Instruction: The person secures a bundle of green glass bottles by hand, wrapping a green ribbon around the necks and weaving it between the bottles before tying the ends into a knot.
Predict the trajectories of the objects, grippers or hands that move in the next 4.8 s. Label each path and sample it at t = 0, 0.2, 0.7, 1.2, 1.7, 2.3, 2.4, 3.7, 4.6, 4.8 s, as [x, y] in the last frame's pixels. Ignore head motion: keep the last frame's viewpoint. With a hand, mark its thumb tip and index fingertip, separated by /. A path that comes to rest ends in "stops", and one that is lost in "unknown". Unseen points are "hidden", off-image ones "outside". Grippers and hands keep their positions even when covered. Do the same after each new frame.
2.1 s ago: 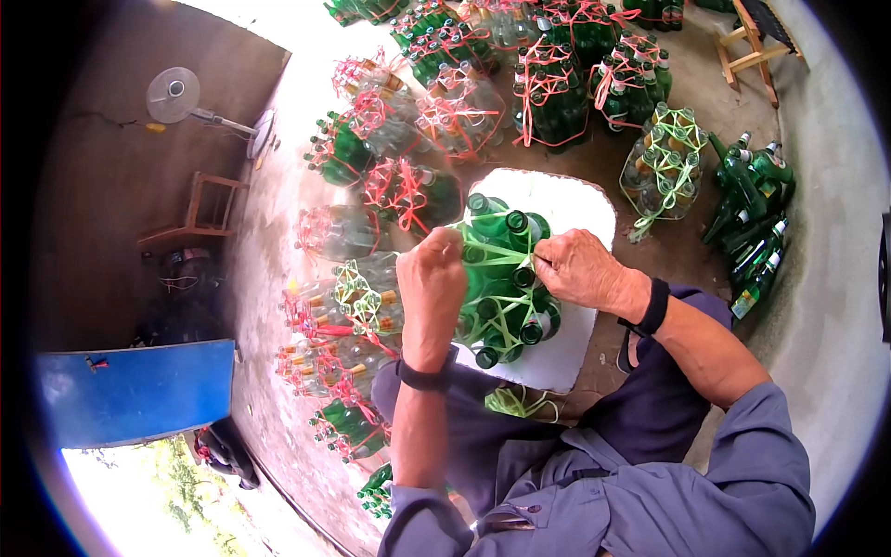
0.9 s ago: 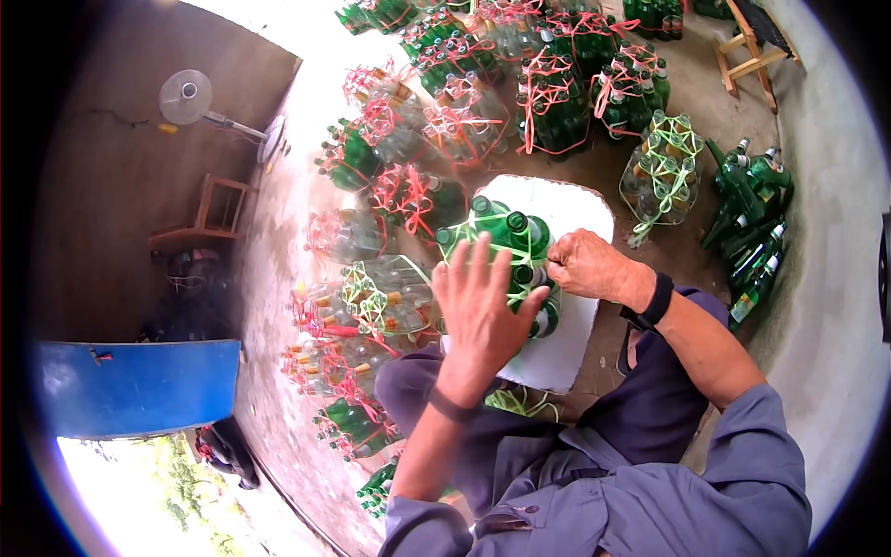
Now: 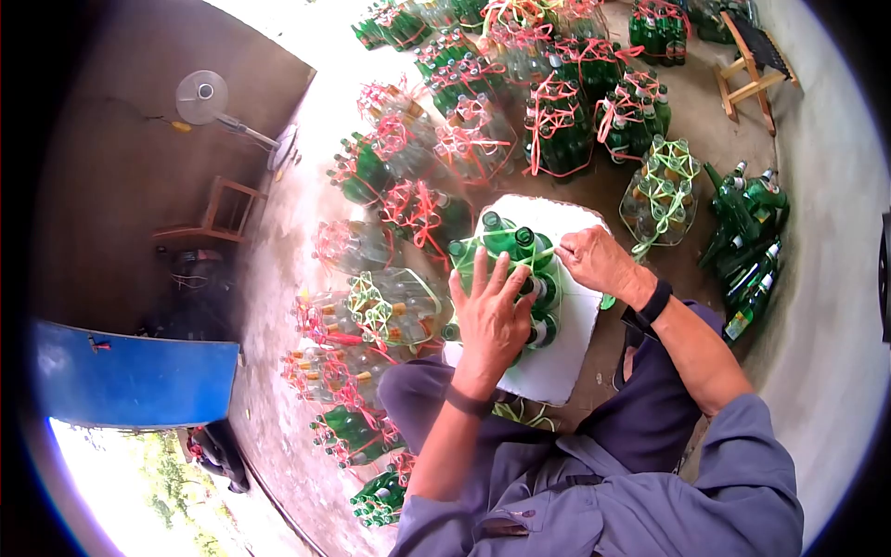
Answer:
bundle of green glass bottles: [504, 283] [505, 282] [505, 288] [504, 335] [492, 340] [502, 337] [503, 336] [508, 337] [497, 339] [499, 335]
light green ribbon: [540, 258] [540, 257] [539, 266] [546, 331] [532, 350] [535, 349] [536, 350] [535, 362] [524, 341] [532, 333]
left hand: [531, 293]/[524, 264] [536, 300]/[521, 268] [528, 326]/[513, 283] [480, 369]/[483, 330] [506, 374]/[505, 342] [510, 329]/[497, 311] [510, 324]/[499, 309] [510, 329]/[503, 324] [516, 341]/[513, 343] [517, 338]/[512, 341]
right hand: [560, 248]/[575, 254] [562, 248]/[576, 256] [564, 251]/[579, 255] [573, 331]/[588, 336] [562, 362]/[576, 362] [561, 369]/[575, 370] [560, 369]/[574, 370] [560, 382]/[577, 385] [542, 332]/[556, 328] [564, 319]/[573, 311]

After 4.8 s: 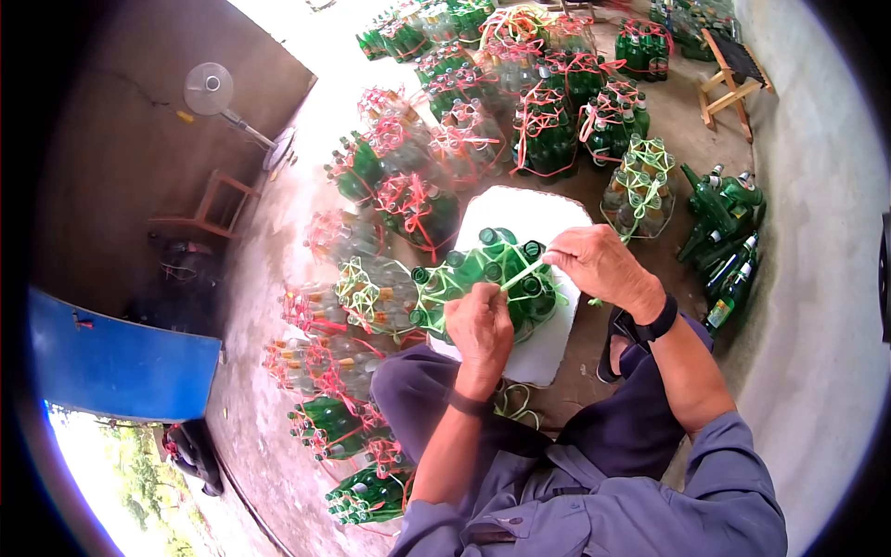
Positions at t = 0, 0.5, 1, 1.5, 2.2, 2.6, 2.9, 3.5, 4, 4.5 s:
left hand: [503, 289]/[498, 291] [503, 288]/[497, 286] [502, 286]/[500, 289] [511, 283]/[502, 286] [515, 290]/[504, 288] [509, 283]/[513, 273] [507, 292]/[521, 260] [505, 278]/[520, 240] [516, 275]/[528, 231] [513, 279]/[522, 233]
right hand: [547, 256]/[555, 250] [574, 245]/[588, 243] [539, 294]/[538, 254] [537, 267]/[551, 268] [546, 267]/[559, 275] [549, 269]/[558, 278] [549, 267]/[555, 274] [537, 269]/[551, 275] [541, 267]/[552, 265] [532, 269]/[550, 268]

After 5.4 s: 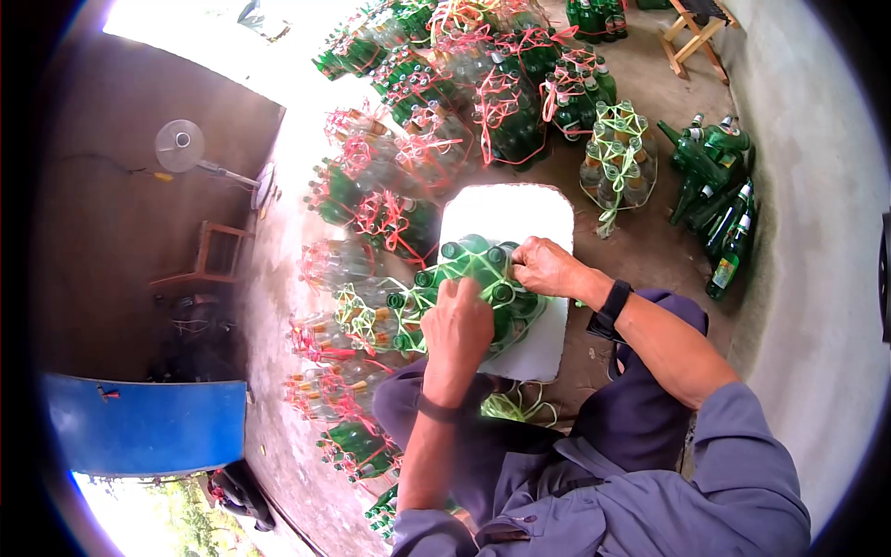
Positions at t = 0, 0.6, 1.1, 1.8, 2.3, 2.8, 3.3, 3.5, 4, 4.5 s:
light green ribbon: [494, 276] [484, 285] [479, 280] [480, 275] [487, 276] [499, 286] [498, 291] [500, 294] [501, 311] [501, 316]
left hand: [475, 296]/[473, 290] [451, 298]/[449, 294] [444, 286]/[447, 275] [434, 263]/[437, 265] [490, 312]/[455, 275] [475, 321]/[459, 274] [470, 330]/[452, 286] [471, 325]/[422, 295] [460, 327]/[411, 283] [455, 333]/[413, 296]
right hand: [517, 264]/[532, 271] [518, 271]/[528, 275] [516, 271]/[525, 272] [516, 272]/[532, 279] [518, 273]/[535, 279] [530, 277]/[551, 279] [531, 290]/[552, 289] [531, 288]/[552, 293] [532, 315]/[552, 317] [532, 325]/[550, 326]

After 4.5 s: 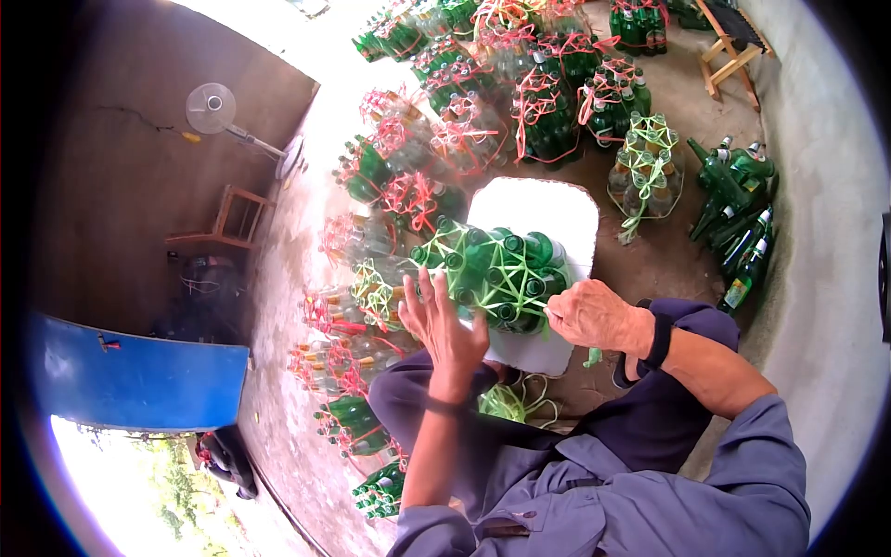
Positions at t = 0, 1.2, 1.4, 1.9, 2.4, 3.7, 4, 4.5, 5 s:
light green ribbon: [523, 299] [533, 304] [535, 305] [524, 301] [544, 297] [497, 325] [490, 324] [480, 314] [485, 312]
left hand: [476, 312]/[441, 270] [524, 300]/[517, 297] [525, 301]/[516, 294] [523, 304]/[517, 298] [517, 297]/[517, 299] [481, 325]/[479, 323] stops
right hand: [553, 312]/[569, 315] [558, 327]/[571, 328] [557, 328]/[572, 328] [527, 306]/[545, 307] [570, 278]/[553, 260] [502, 340]/[505, 311] [496, 326]/[507, 325] [486, 308]/[497, 302] [504, 309]/[510, 307]

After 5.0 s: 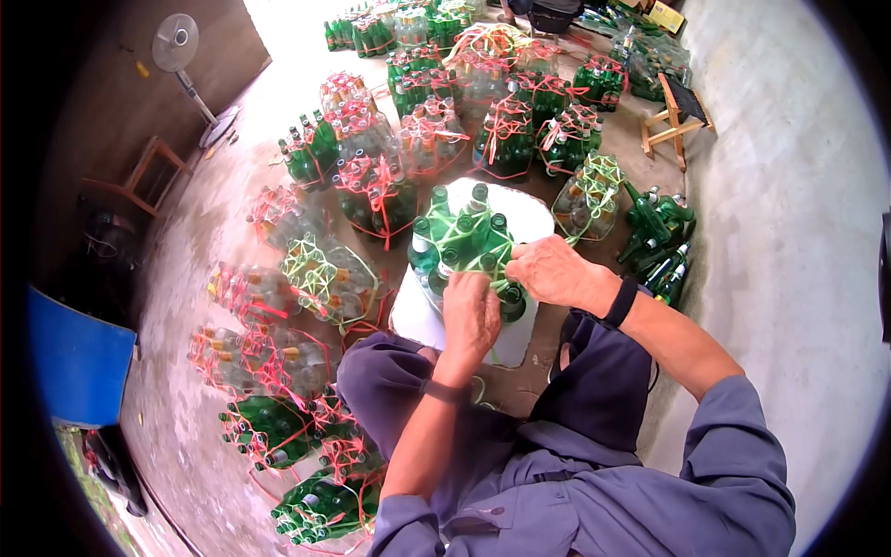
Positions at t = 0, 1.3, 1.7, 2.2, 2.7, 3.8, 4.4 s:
right hand: [520, 273]/[524, 273] [507, 276]/[499, 274] [506, 275]/[495, 242] [501, 285]/[490, 234] [500, 286]/[490, 233] [498, 281]/[488, 252] [500, 277]/[493, 253]

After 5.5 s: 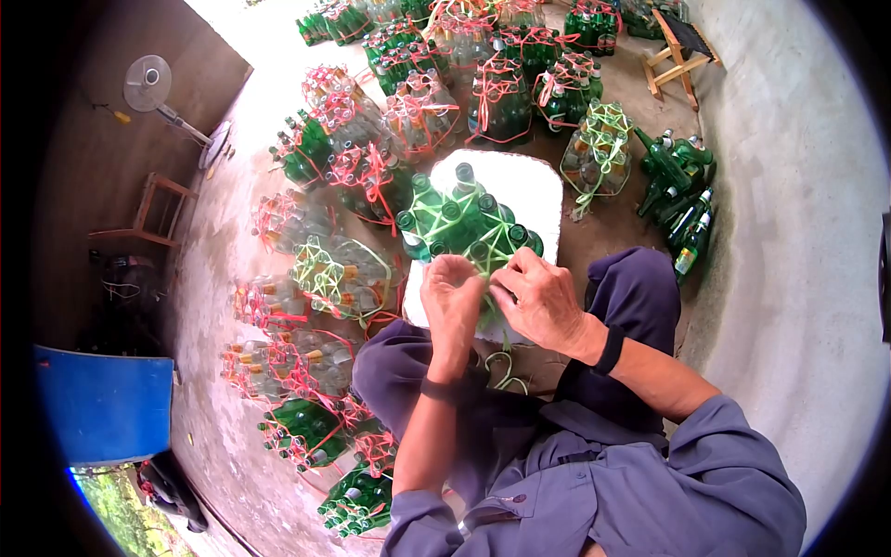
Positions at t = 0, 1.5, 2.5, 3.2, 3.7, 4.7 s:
light green ribbon: [487, 276] [484, 276] [487, 277] [488, 278] [492, 287] [497, 292]
right hand: [497, 287]/[503, 283] [492, 272]/[499, 270] [488, 278]/[499, 269] [497, 281]/[504, 283] [503, 315]/[512, 315] [508, 310]/[507, 303]

